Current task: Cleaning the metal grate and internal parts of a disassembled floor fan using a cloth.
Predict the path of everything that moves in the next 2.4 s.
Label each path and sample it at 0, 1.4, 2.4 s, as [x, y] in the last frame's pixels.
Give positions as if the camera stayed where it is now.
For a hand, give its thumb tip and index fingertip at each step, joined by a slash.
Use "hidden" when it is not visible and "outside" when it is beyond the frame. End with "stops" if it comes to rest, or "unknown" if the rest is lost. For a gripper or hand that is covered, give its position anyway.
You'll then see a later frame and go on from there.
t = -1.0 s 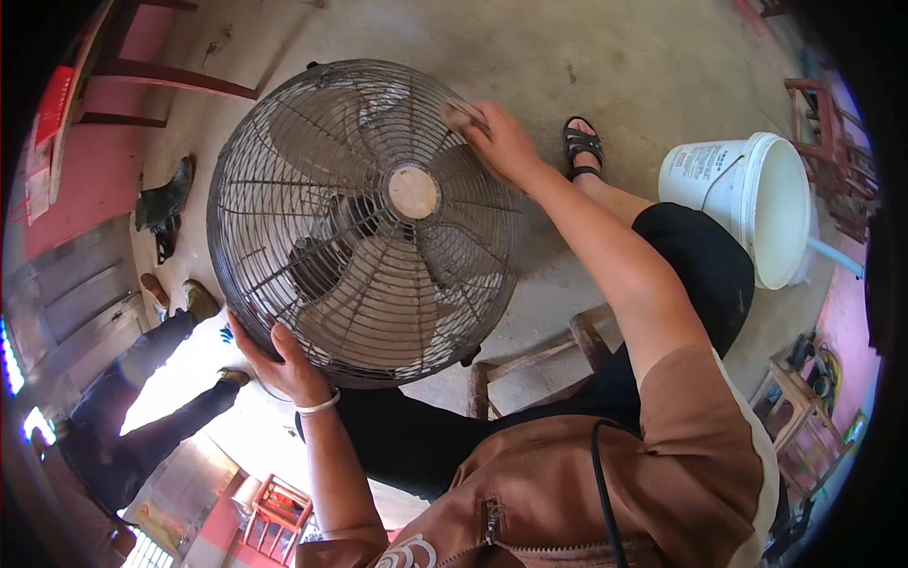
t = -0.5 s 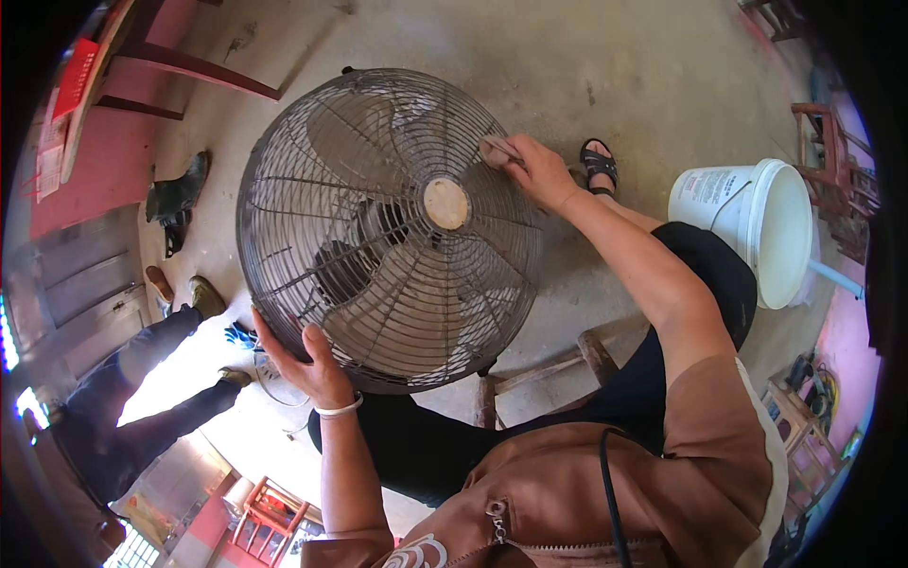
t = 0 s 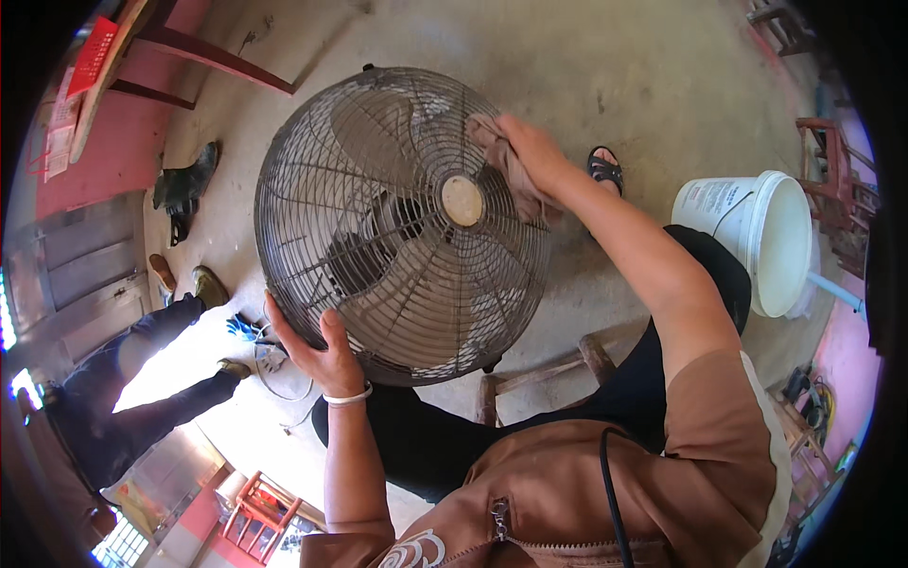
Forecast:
metal floor fan: [403, 224] [390, 222] [406, 252]
brownish cleaning cloth: [511, 168] hidden [505, 338]
left hand: [328, 309]/[268, 296] [336, 318]/[273, 303] [327, 269]/[269, 267]
right hand: [483, 146]/[480, 119] [462, 76]/[466, 80] [530, 294]/[512, 299]

